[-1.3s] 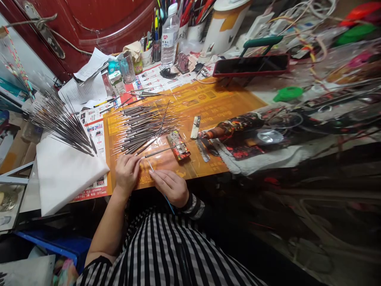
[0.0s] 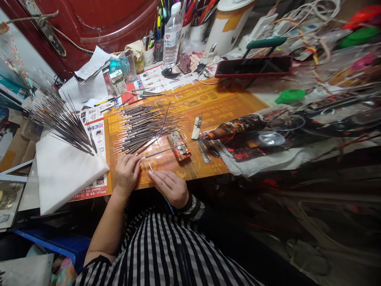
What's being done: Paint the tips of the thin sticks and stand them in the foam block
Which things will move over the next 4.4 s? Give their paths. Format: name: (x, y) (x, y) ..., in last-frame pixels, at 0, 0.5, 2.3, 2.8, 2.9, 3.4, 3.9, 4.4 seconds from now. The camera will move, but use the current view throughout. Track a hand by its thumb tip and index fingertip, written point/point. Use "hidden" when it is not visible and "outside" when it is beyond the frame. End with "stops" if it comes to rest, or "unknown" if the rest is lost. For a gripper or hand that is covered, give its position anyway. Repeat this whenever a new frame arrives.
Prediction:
blue-handled paintbrush: (162, 188) (164, 194) hidden hidden hidden (173, 204) stops
thin dark stick: (154, 154) (151, 158) (107, 152) (96, 149) stops
thin dark stick: hidden hidden hidden hidden hidden hidden (24, 253) (105, 222)
left hand: (140, 160)/(142, 158) (140, 162)/(142, 159) (103, 160)/(105, 162) (54, 216)/(59, 213) (39, 233)/(43, 230) (34, 234)/(28, 240) (28, 238)/(30, 237) (89, 198)/(90, 199)

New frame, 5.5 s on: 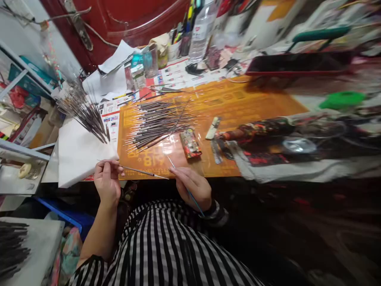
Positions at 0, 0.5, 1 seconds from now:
thin dark stick: (142, 172) (149, 165) (151, 165)
left hand: (108, 162)/(109, 164) (119, 159)/(119, 160) (121, 158)/(121, 159)

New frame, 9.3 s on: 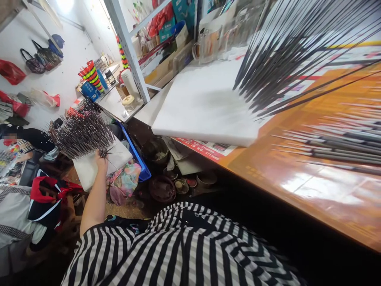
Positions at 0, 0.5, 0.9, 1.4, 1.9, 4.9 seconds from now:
bunch of thin dark sticks: (104, 153) (153, 144) (232, 130) outside outside hidden

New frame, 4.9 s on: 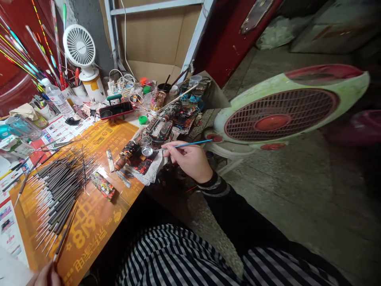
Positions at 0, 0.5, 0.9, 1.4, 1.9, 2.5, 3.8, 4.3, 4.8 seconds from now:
blue-handled paintbrush: (186, 145) (183, 152) (195, 154) (128, 203) (123, 198) (142, 203) (139, 204) (125, 223) (124, 223)
right hand: (167, 145)/(162, 148) (165, 152)/(160, 152) (174, 153)/(167, 153) (122, 200)/(110, 194) (119, 192)/(110, 181) (133, 196)/(125, 190) (130, 197)/(124, 191) (118, 216)/(110, 213) (118, 215)/(108, 213)

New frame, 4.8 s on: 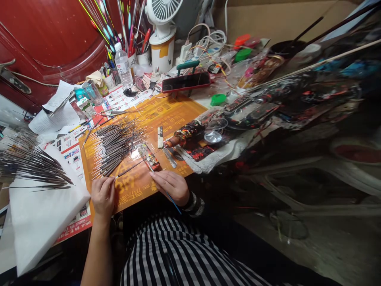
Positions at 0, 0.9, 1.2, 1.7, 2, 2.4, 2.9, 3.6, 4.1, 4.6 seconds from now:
blue-handled paintbrush: (163, 188) (164, 189) (164, 189) (148, 210) (141, 210) (139, 209) (140, 209) (139, 209) (142, 213) (148, 219)
thin dark stick: (127, 171) (127, 171) (127, 171) (128, 173) (128, 173) (128, 174) (128, 174) (129, 174) (128, 176) (59, 202)
left hand: (113, 183)/(115, 178) (114, 183)/(115, 178) (113, 183)/(115, 178) (114, 183)/(116, 179) (115, 184)/(118, 181) (115, 184)/(118, 181) (116, 184)/(118, 181) (116, 184)/(118, 182) (116, 185)/(119, 182) (75, 203)/(76, 201)
right hand: (156, 181)/(151, 174) (156, 182)/(151, 174) (156, 182)/(150, 175) (141, 202)/(132, 195) (135, 202)/(125, 197) (135, 201)/(125, 196) (135, 202)/(125, 197) (135, 202)/(124, 197) (137, 205)/(127, 200) (140, 209)/(130, 210)

